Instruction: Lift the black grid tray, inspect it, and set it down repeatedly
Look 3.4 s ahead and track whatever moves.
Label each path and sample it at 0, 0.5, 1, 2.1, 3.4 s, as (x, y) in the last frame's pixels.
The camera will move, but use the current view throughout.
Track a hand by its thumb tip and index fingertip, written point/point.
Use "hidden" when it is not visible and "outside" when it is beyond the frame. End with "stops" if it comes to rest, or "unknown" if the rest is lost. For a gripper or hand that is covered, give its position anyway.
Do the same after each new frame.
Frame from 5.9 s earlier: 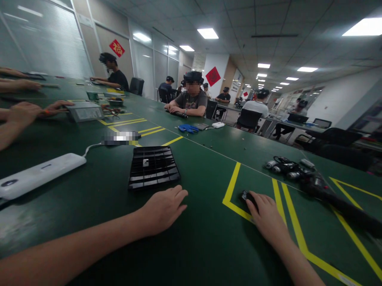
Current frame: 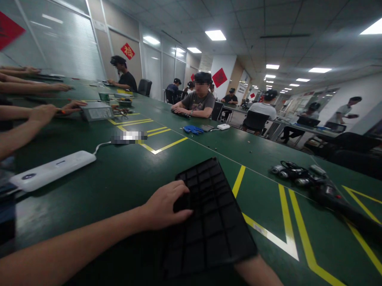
black grid tray: (206, 218) (166, 169) (165, 167) (165, 167) (169, 175)
black plastic stand arm: hidden (249, 205) (257, 210) (223, 212) (214, 217)
left hand: (188, 209)/(187, 197) (165, 166)/(157, 166) (197, 228)/(211, 226) (180, 226)/(189, 225) (169, 176)/(160, 175)
right hand: (224, 217)/(220, 199) (248, 207)/(251, 193) (205, 234)/(202, 212) (228, 220)/(222, 203) (221, 226)/(214, 206)

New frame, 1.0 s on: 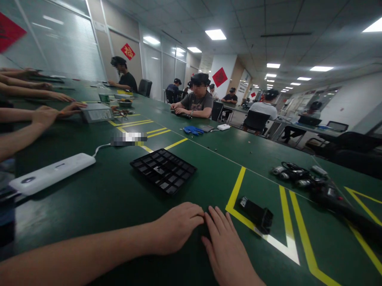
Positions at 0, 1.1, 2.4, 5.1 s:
black grid tray: (164, 171) (164, 171) (168, 177) (216, 242)
black plastic stand arm: (257, 214) (223, 217) (214, 223) hidden
left hand: (195, 233)/(210, 231) (179, 231)/(188, 229) (168, 178)/(159, 178) (190, 226)/(192, 226)
right hand: (205, 238)/(201, 216) (227, 224)/(221, 206) (220, 230)/(213, 210) unknown

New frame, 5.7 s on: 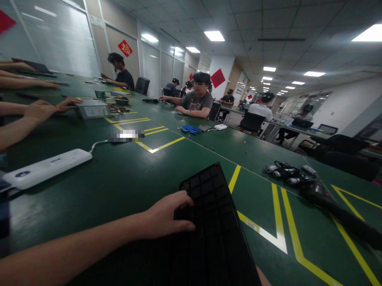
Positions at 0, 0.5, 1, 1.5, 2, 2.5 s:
black grid tray: (213, 230) (184, 178) (155, 161) stops
black plastic stand arm: hidden (242, 195) (280, 209) (298, 220) (298, 220) (290, 215)
left hand: (191, 231)/(192, 212) (174, 181)/(170, 175) (155, 155)/(151, 155) (195, 203)/(201, 204) (206, 266)/(211, 264) (183, 202)/(188, 203)

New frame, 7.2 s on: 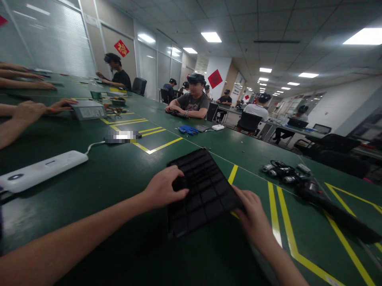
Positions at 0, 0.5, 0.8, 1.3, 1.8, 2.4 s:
black grid tray: (200, 191) (151, 161) stops
black plastic stand arm: (239, 202) (272, 207) (284, 213) (284, 213) (277, 209) (269, 204)
left hand: (185, 189)/(181, 180) (153, 158)/(145, 159) (177, 187)/(191, 178) (198, 246)/(215, 225) (186, 199)/(186, 195) (152, 156)/(146, 156)
right hand: (243, 203)/(240, 185) (270, 207)/(278, 199) (227, 207)/(232, 192) (252, 202)/(257, 191) unknown

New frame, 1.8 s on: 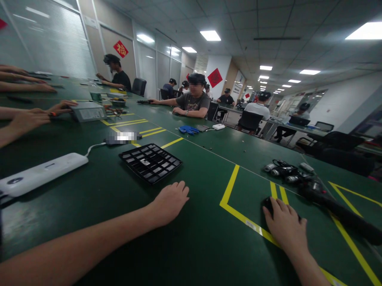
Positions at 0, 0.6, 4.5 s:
black grid tray: (150, 163) (152, 164) (197, 188)
black plastic stand arm: (281, 211) (273, 206) (242, 201)
left hand: (187, 201)/(187, 196) (152, 157)/(146, 157) (183, 188)/(179, 180)

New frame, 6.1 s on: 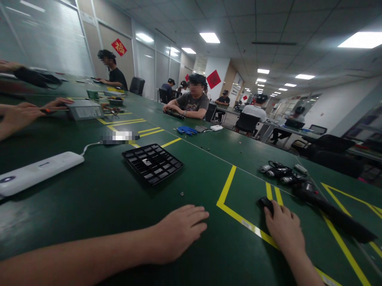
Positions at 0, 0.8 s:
left hand: (196, 236)/(211, 227) (185, 200)/(185, 203)

